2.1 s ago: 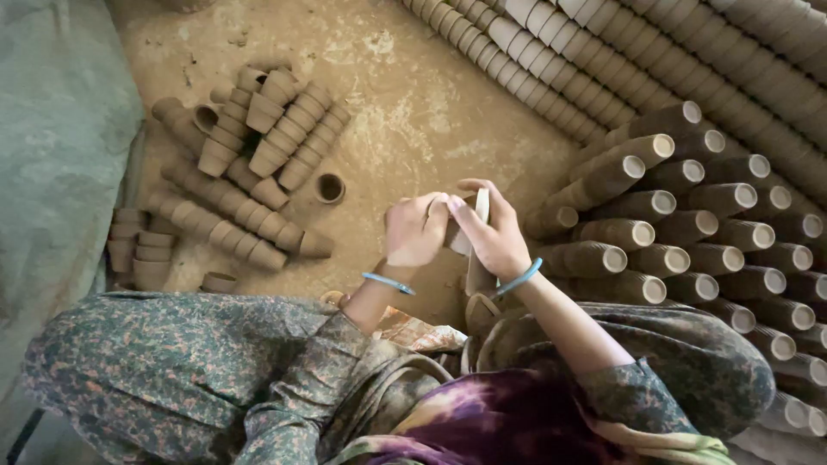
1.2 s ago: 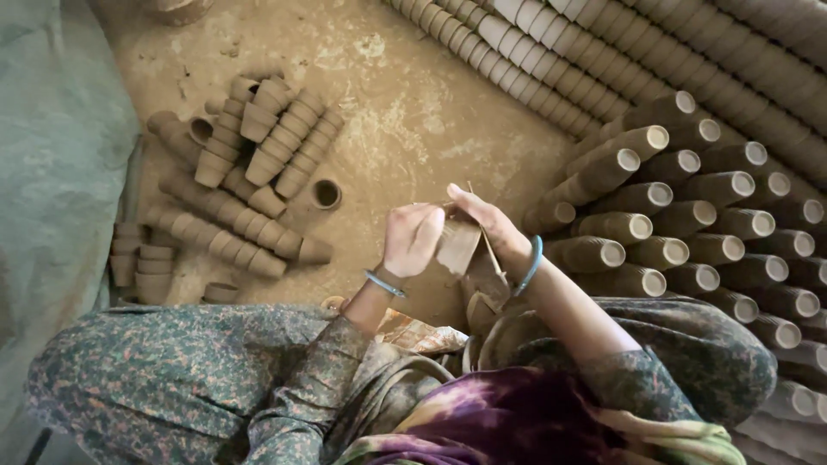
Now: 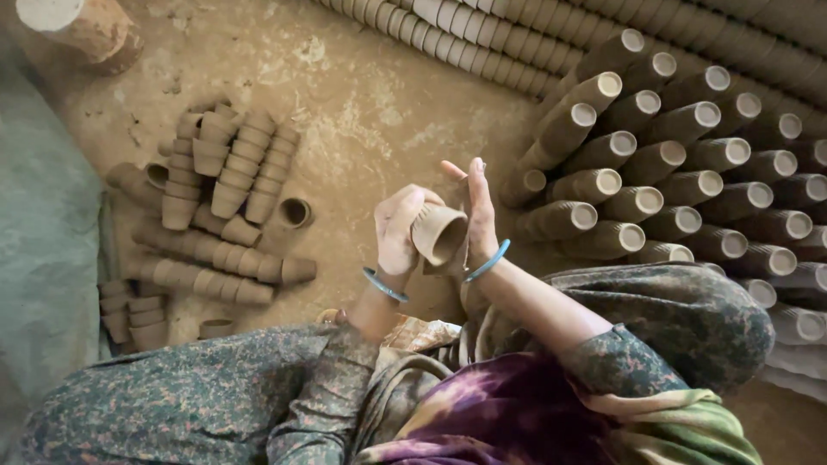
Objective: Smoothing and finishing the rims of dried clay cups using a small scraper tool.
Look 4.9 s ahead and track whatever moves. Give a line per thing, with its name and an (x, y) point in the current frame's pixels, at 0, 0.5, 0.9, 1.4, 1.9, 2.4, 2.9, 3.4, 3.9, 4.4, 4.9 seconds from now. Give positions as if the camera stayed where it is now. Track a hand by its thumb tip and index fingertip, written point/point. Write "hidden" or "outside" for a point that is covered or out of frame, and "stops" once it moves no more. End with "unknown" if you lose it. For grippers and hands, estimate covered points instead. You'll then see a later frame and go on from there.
flat metal scraper: (465, 232) (426, 214) (439, 202) (478, 212) (459, 226) (467, 223) (439, 246) (447, 216) (438, 212) (445, 212) (404, 262)
small clay cup: (438, 234) (463, 160) (530, 156) (523, 179) (517, 201) stops
small clay cup: (295, 216) (295, 216) (295, 216) (295, 216) (295, 216) (317, 231) (346, 239) (377, 222) (377, 234) (378, 244) (378, 252)
small clay cup: (295, 212) (295, 212) (295, 212) (295, 212) (295, 212) (303, 227) (334, 213) (269, 248) (342, 224) (327, 242) (325, 254)
left hand: (417, 195)/(438, 209) (438, 139)/(442, 145) (501, 154)/(495, 145) (438, 195)/(432, 174) (313, 226)/(304, 220) (292, 221)/(293, 221) (357, 205)/(367, 198) (289, 227)/(336, 188) (377, 223)/(363, 211) (368, 256)/(345, 233) (392, 209)/(414, 198)
right hand: (477, 165)/(438, 170) (398, 209)/(444, 143) (405, 221)/(442, 145) (462, 201)/(482, 130) (443, 201)/(458, 145) (456, 191)/(467, 148) (404, 243)/(408, 221) (414, 223)/(434, 192) (411, 232)/(430, 182) (412, 227)/(435, 176) (386, 272)/(395, 187)

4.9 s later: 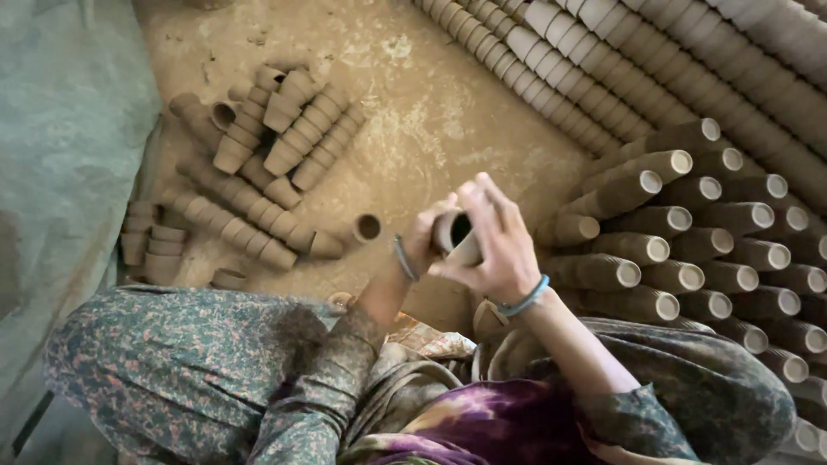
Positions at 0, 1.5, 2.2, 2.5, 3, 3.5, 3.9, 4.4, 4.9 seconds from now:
flat metal scraper: (465, 251) (498, 226) (466, 246) (497, 262) (596, 247) (799, 275) (788, 266) (728, 243) (613, 233)
small clay cup: (452, 232) (483, 245) (471, 240) (501, 260) (543, 215) (613, 221) (605, 221) (597, 228) (597, 228)
small clay cup: (367, 229) (367, 229) (367, 229) (367, 229) (367, 229) (367, 229) (367, 229) (368, 225) (404, 216)
left hand: (450, 201)/(470, 198) (473, 223)/(487, 224) (449, 214)/(486, 204) (469, 226)/(485, 227) (486, 184)/(498, 188) (589, 236)/(608, 204) (579, 234)/(603, 208) (382, 238)/(379, 212) (403, 205)/(398, 205)
right hand: (440, 256)/(483, 176) (466, 217)/(499, 170) (427, 257)/(454, 197) (497, 197)/(496, 183) (672, 190)/(636, 181) outside outside (826, 205)/(763, 149) (674, 178)/(634, 170)

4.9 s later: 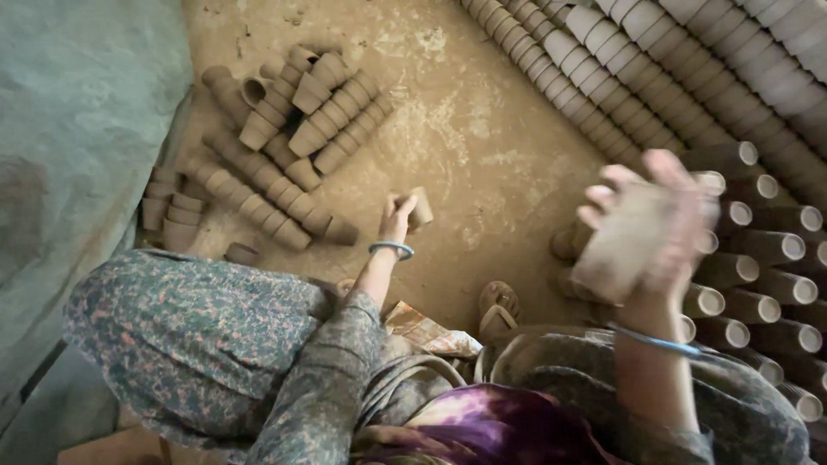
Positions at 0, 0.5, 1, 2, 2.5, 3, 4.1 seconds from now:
flat metal scraper: (627, 242) (500, 258) (491, 257) (491, 252) (510, 245) (472, 249) (523, 241)
small clay cup: (415, 208) (472, 229) (496, 237) (499, 235) (498, 250) (524, 204) (541, 248)
left hand: (414, 198)/(408, 197) (470, 212)/(493, 208) (481, 205)/(478, 215) (481, 207)/(482, 223) (476, 218)/(486, 230) (483, 183)/(484, 183) (505, 213)/(521, 214)
right hand: (696, 192)/(655, 181) (440, 267)/(472, 201) (490, 219)/(487, 204) (517, 203)/(518, 184) (526, 183)/(528, 161) (520, 215)/(518, 187) (535, 194)/(522, 181)

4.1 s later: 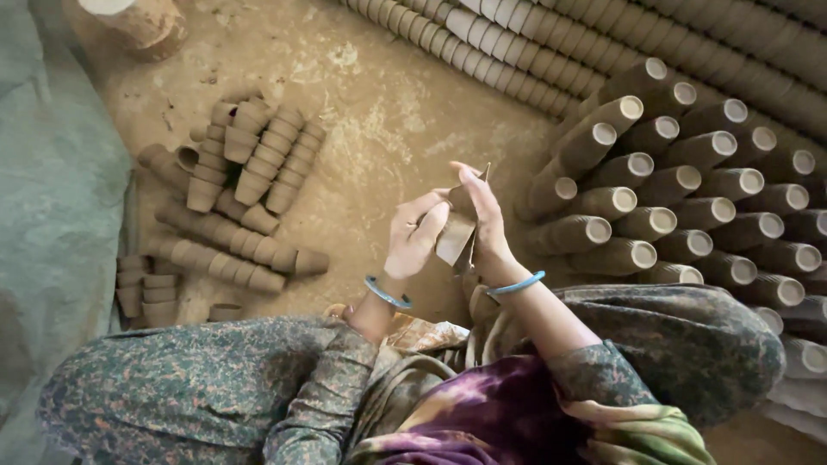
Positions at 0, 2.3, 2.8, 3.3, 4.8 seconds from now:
flat metal scraper: (473, 226) hidden hidden (606, 184) hidden
small clay cup: (226, 311) (226, 311) (227, 318) (232, 322) (394, 224)
left hand: (443, 206)/(460, 202) (280, 288)/(233, 307) (243, 316)/(207, 349) (244, 305)/(218, 342) (321, 197)/(288, 175)

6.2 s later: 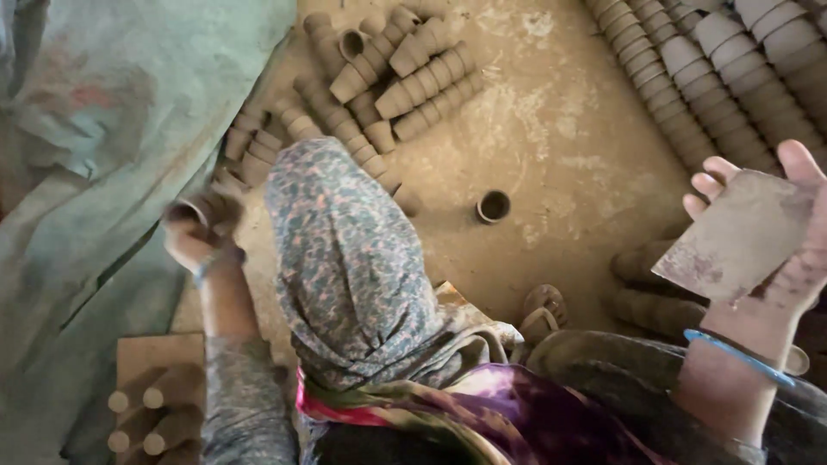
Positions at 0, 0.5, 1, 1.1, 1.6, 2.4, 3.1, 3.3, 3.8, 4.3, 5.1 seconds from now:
flat metal scraper: (734, 236) (748, 257) (768, 282) (768, 281) (768, 283) (629, 231) (548, 245) (522, 260) (542, 239) (568, 256) outside
small clay cup: (494, 205) (494, 205) (494, 205) (494, 205) (494, 205) (531, 182) (524, 243) (527, 214) (510, 233) (565, 242) (678, 236)
short stack of clay cups: (204, 214) (413, 97) (431, 175) (431, 176) (438, 176) stops
left hand: (195, 215)/(196, 212) (378, 89)/(394, 78) (424, 175)/(419, 157) (423, 175)/(421, 158) (474, 207)/(493, 158) (511, 163)/(521, 162) (526, 209)/(535, 220) (515, 183)/(529, 198) (471, 242)/(509, 179) (570, 209)/(575, 219) (679, 246)/(701, 212)
right hand: (808, 171)/(748, 162) outside/(804, 200) outside/(822, 218) outside/(825, 220) outside (633, 204)/(662, 172) (561, 189)/(548, 186) (545, 215)/(539, 205) (483, 231)/(532, 177) (616, 203)/(575, 186) outside

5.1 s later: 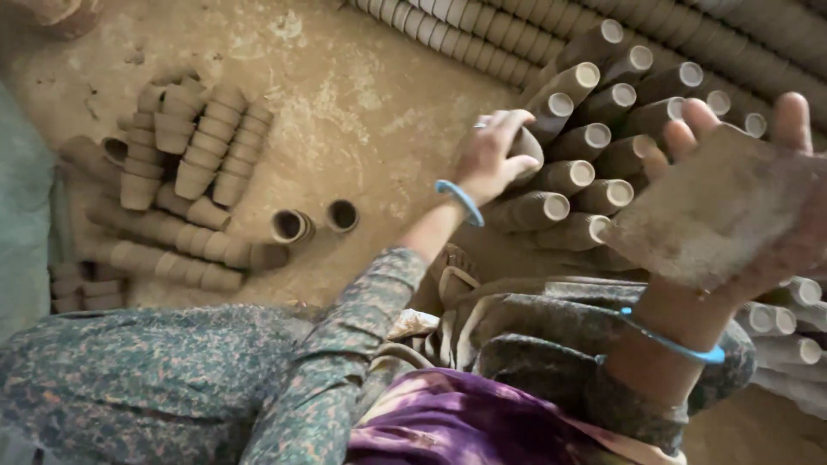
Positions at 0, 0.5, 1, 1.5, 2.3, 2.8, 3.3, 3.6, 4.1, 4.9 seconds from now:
flat metal scraper: (708, 209) (684, 220) hidden hidden (506, 207) (495, 196) (518, 182) (529, 185) (523, 189) (467, 196)
small clay cup: (523, 151) (541, 163) hidden hidden hidden hidden hidden hidden hidden hidden
small clay cup: (341, 216) (341, 216) (341, 216) (341, 216) (341, 216) (341, 216) (341, 216) (341, 216) (341, 216) (366, 182)
short stack of clay cups: (178, 119) (178, 119) (178, 119) (178, 119) (178, 119) (181, 132) (191, 144) (193, 147) (329, 170) (324, 192)
left hand: (533, 157)/(526, 117) (543, 166)/(558, 150) (289, 213)/(267, 202) (242, 268)/(180, 280) (216, 166)/(185, 123) (205, 138)/(201, 116) (198, 154)/(195, 144) (207, 162)/(200, 157) (326, 184)/(325, 174) (340, 176)/(355, 170)
right hand: (810, 185)/(777, 120) (784, 175)/(737, 129) unknown

